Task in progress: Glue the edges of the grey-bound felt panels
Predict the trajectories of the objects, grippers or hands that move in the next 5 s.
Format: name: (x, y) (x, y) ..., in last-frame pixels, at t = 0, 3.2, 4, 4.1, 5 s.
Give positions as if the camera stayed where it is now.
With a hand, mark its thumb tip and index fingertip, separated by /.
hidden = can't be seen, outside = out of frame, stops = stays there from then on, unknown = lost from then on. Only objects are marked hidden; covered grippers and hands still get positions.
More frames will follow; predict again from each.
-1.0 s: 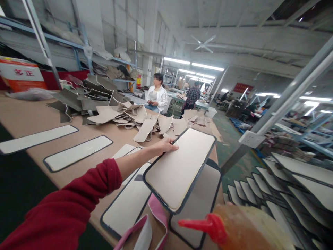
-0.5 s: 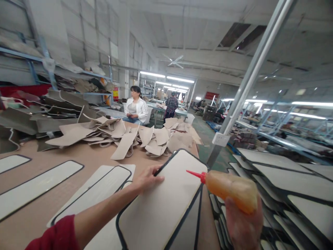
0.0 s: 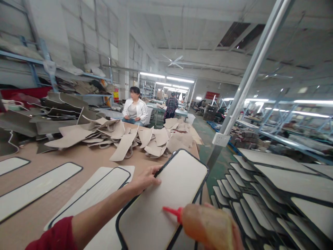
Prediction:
glue bottle with red nozzle: (206, 226) (276, 224) (251, 208) (252, 210) (248, 219)
grey-bound felt panel: (164, 200) (148, 222) (128, 239) (128, 237) (129, 224)
left hand: (161, 185)/(173, 172) (140, 200)/(164, 192) (134, 201)/(155, 204) (134, 200)/(156, 200) (133, 193)/(153, 190)
right hand: (217, 224)/(216, 207) (297, 235)/(281, 211) (258, 215)/(250, 195) (261, 218)/(251, 197) (256, 227)/(244, 198)

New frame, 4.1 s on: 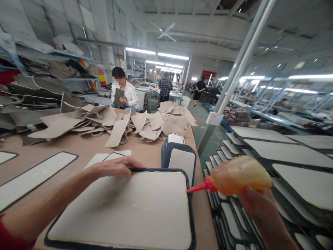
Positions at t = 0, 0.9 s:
glue bottle with red nozzle: (238, 176) (234, 184)
grey-bound felt panel: (125, 209) (126, 199)
left hand: (128, 179)/(150, 177) (127, 173)/(147, 169)
right hand: (245, 182)/(239, 166) (240, 189)/(232, 168)

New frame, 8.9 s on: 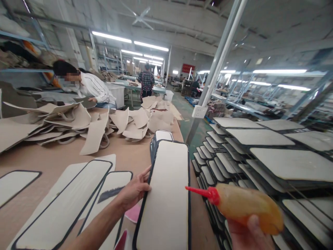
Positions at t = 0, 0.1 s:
glue bottle with red nozzle: (245, 206) (233, 199)
right hand: (248, 209)/(253, 196) (239, 203)/(245, 190)

